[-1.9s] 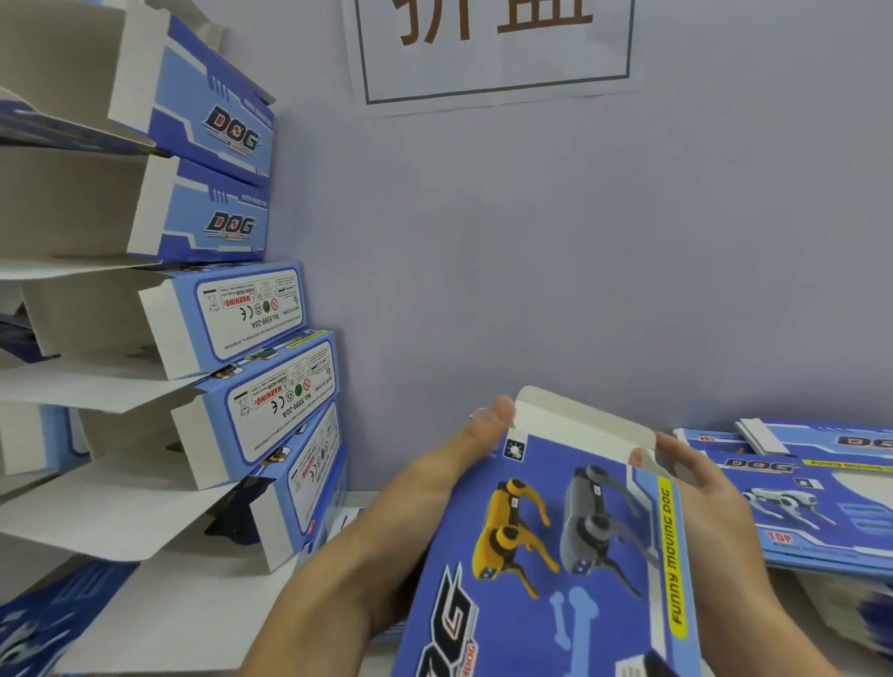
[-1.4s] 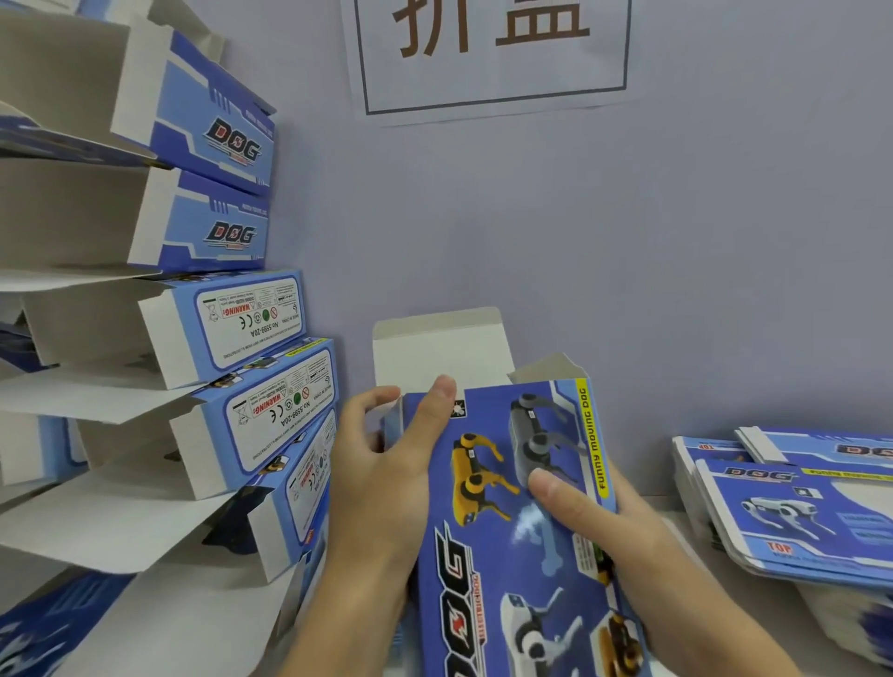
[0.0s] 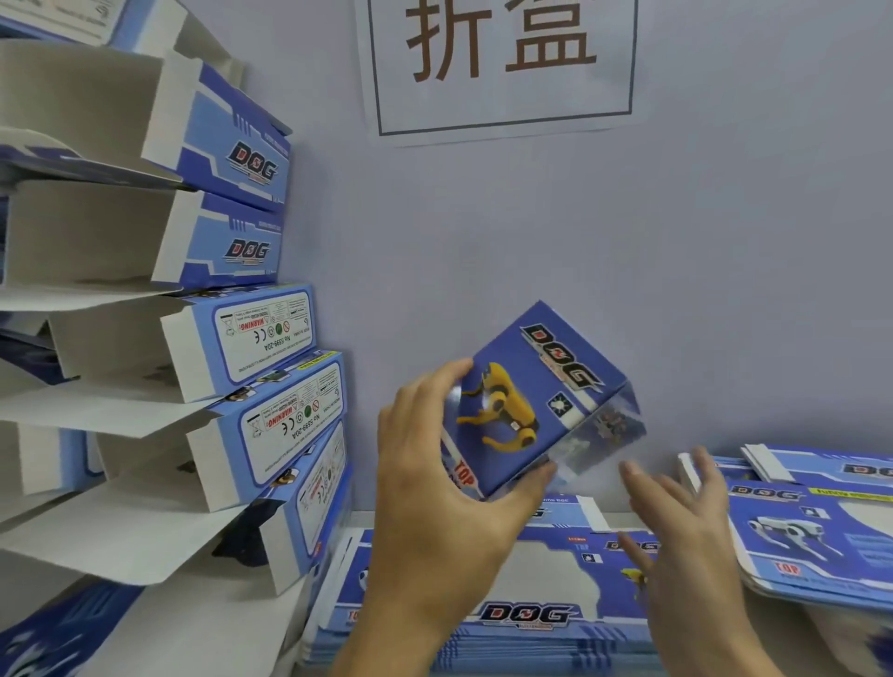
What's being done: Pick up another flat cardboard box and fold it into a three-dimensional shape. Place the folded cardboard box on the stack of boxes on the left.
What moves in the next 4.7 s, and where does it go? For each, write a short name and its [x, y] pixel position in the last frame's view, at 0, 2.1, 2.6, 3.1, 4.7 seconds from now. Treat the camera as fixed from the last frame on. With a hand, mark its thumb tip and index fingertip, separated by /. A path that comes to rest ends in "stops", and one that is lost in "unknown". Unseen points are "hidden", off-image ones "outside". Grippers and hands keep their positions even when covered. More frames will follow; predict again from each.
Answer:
blue robot dog box: [541, 402] outside stops
blue robot dog box: [537, 572] [537, 572] [537, 572] [528, 529] [544, 413]

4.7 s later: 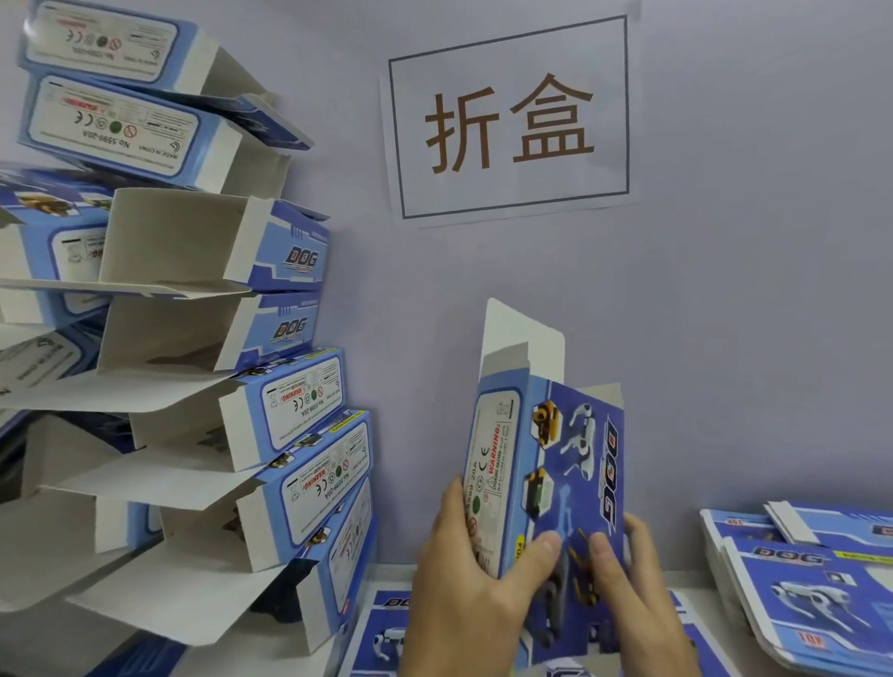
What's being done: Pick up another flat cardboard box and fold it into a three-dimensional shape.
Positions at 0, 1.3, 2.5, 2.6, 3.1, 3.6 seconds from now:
blue robot dog box: [547, 496] [561, 545] [550, 576] [559, 579] [536, 580] [550, 578]
left hand: [569, 541]/[501, 465] [526, 486]/[504, 451] [460, 458]/[452, 409] [460, 459]/[466, 425] [422, 427]/[428, 410] [472, 473]/[493, 451]
right hand: [588, 543]/[586, 505] [588, 510]/[607, 408] [639, 498]/[647, 440] [610, 502]/[614, 449] [547, 466]/[553, 414] [588, 482]/[595, 471]

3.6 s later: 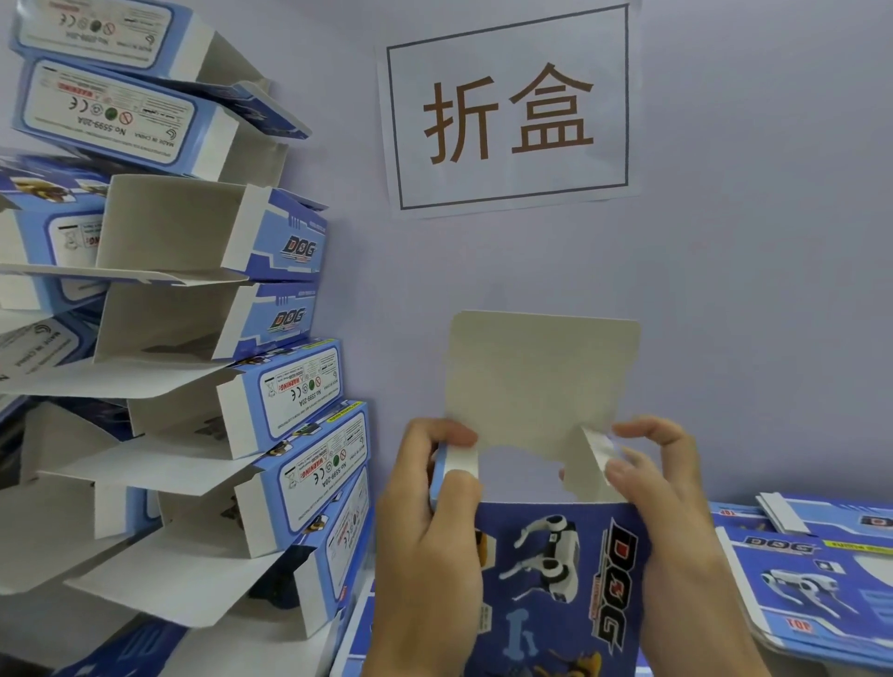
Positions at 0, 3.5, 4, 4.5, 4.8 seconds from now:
blue robot dog box: [544, 565] outside outside [577, 590] [557, 536]
left hand: [467, 457]/[488, 436] [505, 560]/[508, 556] [547, 548]/[533, 557] [490, 424]/[461, 412] [491, 401]/[471, 373]

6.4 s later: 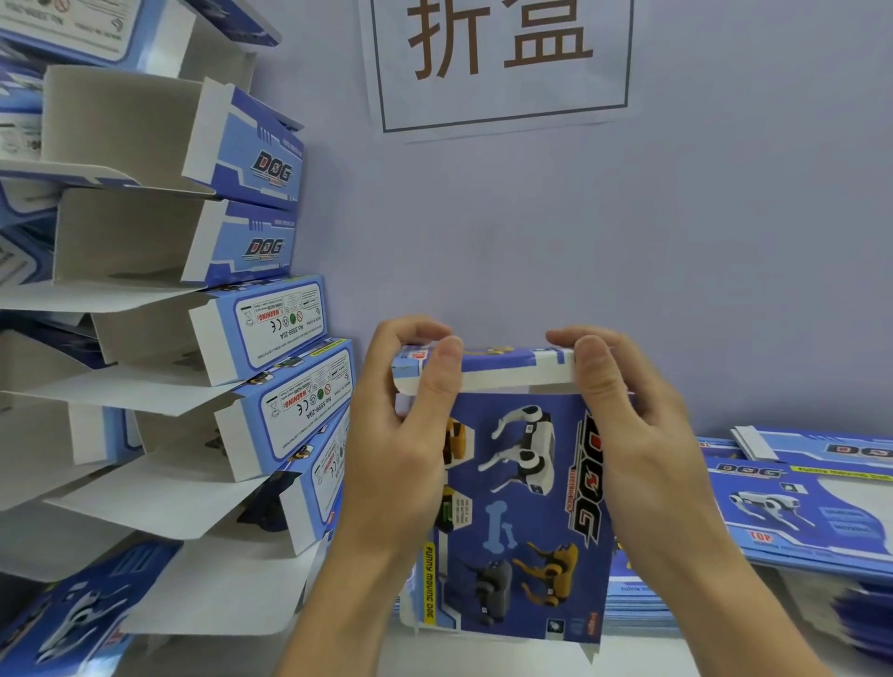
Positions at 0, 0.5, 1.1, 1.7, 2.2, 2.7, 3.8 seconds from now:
blue robot dog box: [509, 496] [510, 495] [513, 494] [514, 496] [515, 494] [514, 494] [452, 418]
left hand: [453, 335]/[457, 337] [466, 349]/[465, 353] [486, 353]/[490, 331] [498, 386]/[507, 374] [510, 419]/[505, 352] [503, 396]/[512, 383] [398, 333]/[359, 287]
right hand: [591, 350]/[545, 347] [588, 371]/[550, 367] [564, 371]/[554, 363] [566, 425]/[559, 403] [576, 413]/[548, 374] [558, 444]/[561, 387] [621, 349]/[613, 306]

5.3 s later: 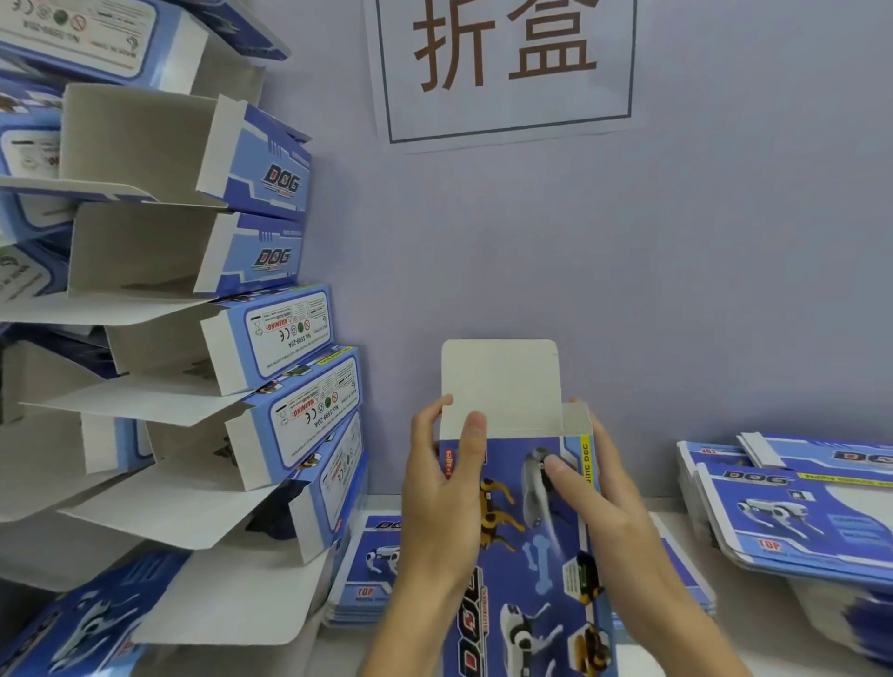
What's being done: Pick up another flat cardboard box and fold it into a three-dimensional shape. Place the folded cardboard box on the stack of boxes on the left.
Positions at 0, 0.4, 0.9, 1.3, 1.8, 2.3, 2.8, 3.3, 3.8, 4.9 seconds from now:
blue robot dog box: [523, 544] [525, 555] [528, 555] [526, 553] [535, 530] [535, 566] [544, 588] [574, 574] [458, 532] [23, 655]
left hand: [484, 417]/[473, 396] [463, 454]/[485, 461] [463, 451]/[463, 405] [422, 432]/[458, 450] [440, 393]/[460, 372] [454, 441]/[465, 422] [491, 465]/[499, 443] [482, 430]/[490, 441] [448, 492]/[405, 386] outside
right hand: [542, 462]/[558, 398] [575, 434]/[537, 462] [560, 448]/[548, 423] [602, 461]/[560, 462] [598, 418]/[603, 378] [607, 453]/[594, 431] [563, 466]/[554, 436] [599, 461]/[595, 435] [621, 488]/[617, 459] [526, 611]/[515, 540]

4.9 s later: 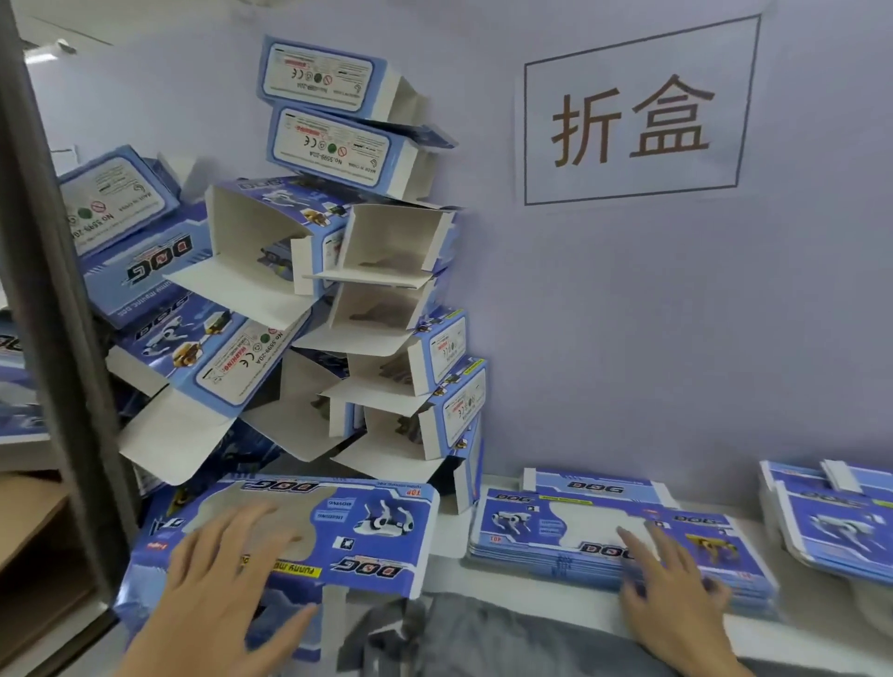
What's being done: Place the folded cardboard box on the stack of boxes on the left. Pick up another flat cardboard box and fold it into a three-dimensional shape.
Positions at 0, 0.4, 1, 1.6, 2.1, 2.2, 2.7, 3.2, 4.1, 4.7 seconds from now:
stack of flat blue boxes: [614, 537] [614, 537] [630, 538] [632, 539] [629, 543] [627, 547] [617, 551] [631, 592] [622, 644] [624, 655]
left hand: [325, 583]/[302, 546] [548, 603]/[552, 572] [513, 522]/[498, 551] [496, 530]/[486, 537] [500, 514]/[488, 519] [503, 521]/[482, 523] [499, 523]/[485, 524] [505, 557]/[479, 557] [490, 601]/[444, 585] [602, 589]/[606, 589]
right hand: [621, 572]/[613, 521] [660, 599]/[624, 550] [722, 566]/[777, 550] [737, 566]/[778, 567] [741, 584]/[789, 577] [745, 581]/[799, 579] [741, 581]/[789, 574] [762, 618]/[806, 596] [759, 646]/[801, 622] [613, 653]/[594, 590]

